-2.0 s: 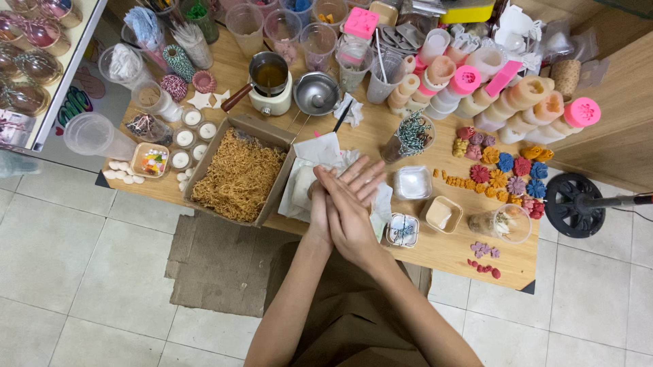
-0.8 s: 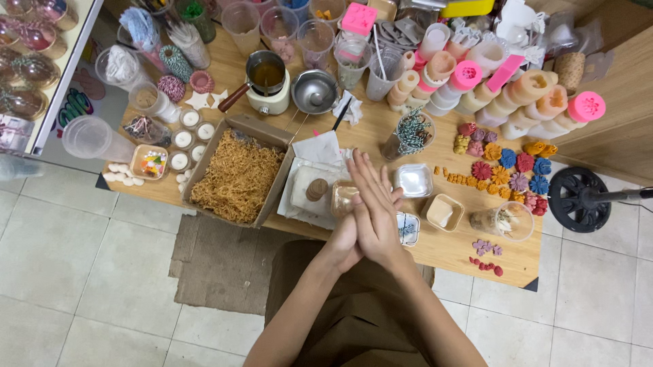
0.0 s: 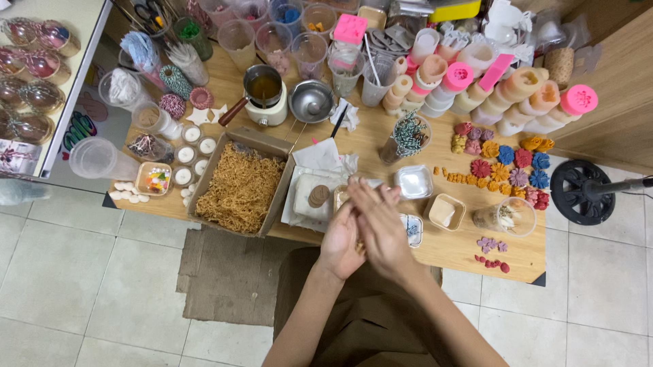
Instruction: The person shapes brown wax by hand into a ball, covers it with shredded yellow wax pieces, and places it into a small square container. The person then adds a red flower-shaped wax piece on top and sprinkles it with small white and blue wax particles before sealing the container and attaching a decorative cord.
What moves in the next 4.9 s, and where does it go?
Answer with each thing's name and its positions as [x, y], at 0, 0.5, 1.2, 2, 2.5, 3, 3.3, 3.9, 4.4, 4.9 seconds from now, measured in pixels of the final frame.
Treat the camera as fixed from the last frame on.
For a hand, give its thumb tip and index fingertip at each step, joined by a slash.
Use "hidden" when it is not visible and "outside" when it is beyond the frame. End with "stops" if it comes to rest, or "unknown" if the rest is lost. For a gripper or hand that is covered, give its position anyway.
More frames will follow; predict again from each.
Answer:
clump of shredded yellow strands: [360, 247] hidden hidden hidden hidden [337, 204] [362, 185] [355, 190] [361, 195] [354, 192]
left hand: [352, 196]/[386, 188] [354, 194]/[386, 185] [346, 187]/[395, 187] [341, 187]/[381, 181] [341, 187]/[383, 182] [328, 167]/[362, 160] [335, 178]/[340, 171] [351, 190]/[341, 179] [353, 195]/[354, 186] [354, 198]/[344, 180]
right hand: [360, 206]/[345, 183] [361, 208]/[347, 184] [321, 222]/[310, 199] [344, 208]/[340, 174] [333, 227]/[332, 190] [347, 215]/[346, 192] [374, 188]/[374, 185] [367, 193]/[364, 186] [363, 199]/[361, 181] [365, 193]/[366, 172]

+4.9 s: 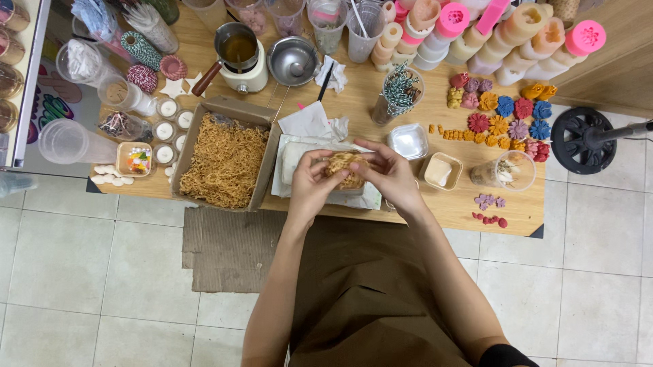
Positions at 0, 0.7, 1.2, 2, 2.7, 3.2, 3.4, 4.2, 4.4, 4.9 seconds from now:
clump of shredded yellow strands: [345, 165] [348, 164] [348, 164] [345, 168] [342, 165] [344, 165] [344, 167] [322, 174] stops
left hand: [346, 172]/[334, 153] [347, 171]/[334, 153] [336, 164]/[326, 145] [315, 173]/[313, 156] [343, 191]/[339, 172] [347, 203]/[338, 177] [346, 202]/[335, 181] [281, 181]/[276, 157] [209, 208]/[188, 184] [207, 224]/[167, 202]
right hand: [356, 166]/[356, 143] [357, 166]/[361, 158] [360, 157]/[354, 149] [353, 170]/[353, 157] [360, 168]/[352, 160] [362, 184]/[354, 174] [360, 183]/[355, 174] [356, 172]/[348, 159] [307, 170]/[299, 159] [236, 172]/[221, 168]

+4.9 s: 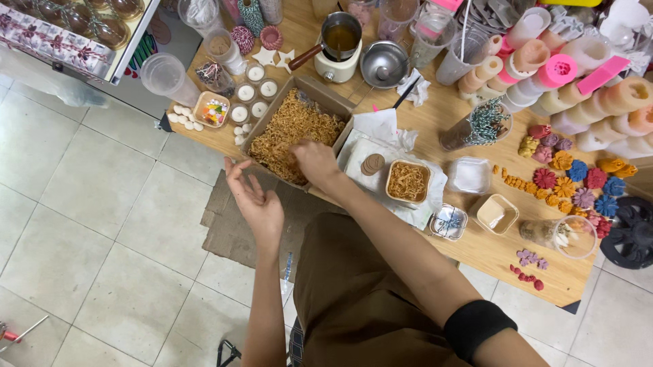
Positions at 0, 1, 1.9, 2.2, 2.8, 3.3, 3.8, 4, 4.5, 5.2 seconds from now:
clump of shredded yellow strands: hidden [318, 141] [375, 85] [382, 83] [398, 151] [420, 194] [427, 200] hidden hidden hidden
left hand: [270, 195]/[247, 163] [320, 163]/[301, 121] [287, 162]/[286, 150] [301, 164]/[288, 129] [390, 137]/[408, 123] [416, 152]/[444, 151] [415, 163]/[451, 153] [442, 174]/[455, 145] [443, 191]/[470, 187] [441, 178]/[477, 177]
right hand: [302, 156]/[290, 148] [314, 145]/[309, 135] [381, 60]/[376, 48] [393, 63]/[388, 50] [388, 149]/[396, 142] [443, 183]/[432, 145] [445, 183]/[440, 150] [432, 194]/[446, 154] [449, 193]/[447, 153] [437, 194]/[434, 160]

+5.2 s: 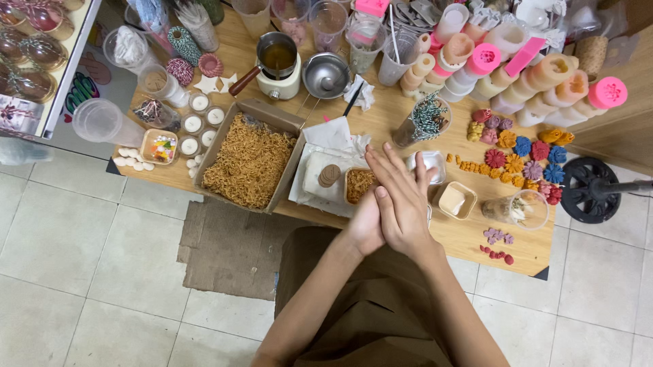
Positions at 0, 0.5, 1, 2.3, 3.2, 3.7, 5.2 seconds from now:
clump of shredded yellow strands: hidden hidden hidden [367, 173] [365, 177] [365, 177] [358, 187]
left hand: [386, 170]/[420, 162] [380, 159]/[410, 152] [375, 158]/[415, 151] [363, 175]/[363, 160] [356, 171]/[359, 163] [367, 192]/[355, 156] [337, 190]/[333, 174]
right hand: [380, 187]/[372, 155] [387, 156]/[370, 132] [358, 182]/[352, 142] [373, 174]/[371, 166] [378, 174]/[374, 165] [369, 187]/[366, 172] [366, 184]/[364, 182]

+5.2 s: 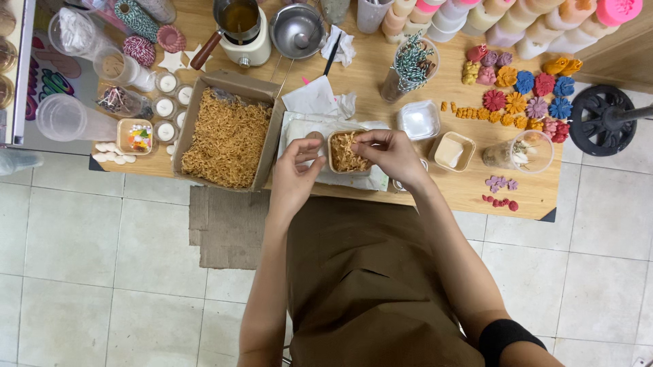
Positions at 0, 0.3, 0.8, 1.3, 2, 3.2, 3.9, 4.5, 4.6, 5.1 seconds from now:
clump of shredded yellow strands: [348, 152] [345, 151] [348, 146] [347, 143] [342, 147] [349, 148] [341, 153] [343, 140] stops
left hand: [324, 158]/[318, 142] [332, 166]/[329, 157] [353, 186]/[345, 158] [351, 184]/[344, 162] [349, 186]/[339, 158] [358, 180]/[341, 144] [353, 184]/[337, 159] [346, 175]/[359, 156] [356, 172]/[368, 165] [389, 168]/[410, 155]
right hand: [356, 148]/[354, 145] [355, 151]/[356, 139] [359, 163]/[359, 152] [358, 164]/[360, 154] [353, 163]/[352, 143] [355, 161]/[353, 139] [356, 162]/[354, 146] [441, 137]/[444, 126] [441, 132]/[443, 125] [436, 131]/[437, 125]

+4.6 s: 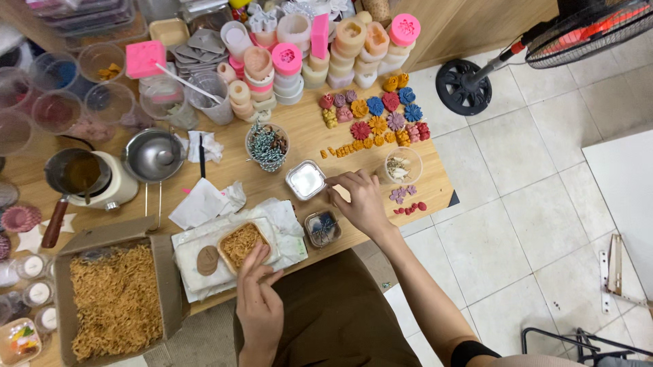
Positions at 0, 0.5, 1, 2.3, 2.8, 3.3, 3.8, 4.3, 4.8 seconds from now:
red flower-shaped wax piece: [360, 131] [360, 131] [360, 131] [360, 131] [355, 123] [362, 127] [227, 275] [225, 268] [230, 258]
left hand: [262, 277]/[270, 265] [290, 259]/[304, 238] [293, 261]/[304, 244] [311, 255]/[315, 242] [309, 251]/[313, 239] [305, 262]/[308, 251] [283, 310]/[288, 300] [251, 293]/[242, 279] [254, 288]/[247, 275]
right hand: [330, 192]/[329, 185] [329, 188]/[327, 182] [329, 188]/[325, 181] [363, 118]/[371, 113] [361, 120]/[367, 117] [376, 123]/[382, 119] [252, 252]/[253, 249] [245, 251]/[245, 248] [246, 247]/[245, 242]

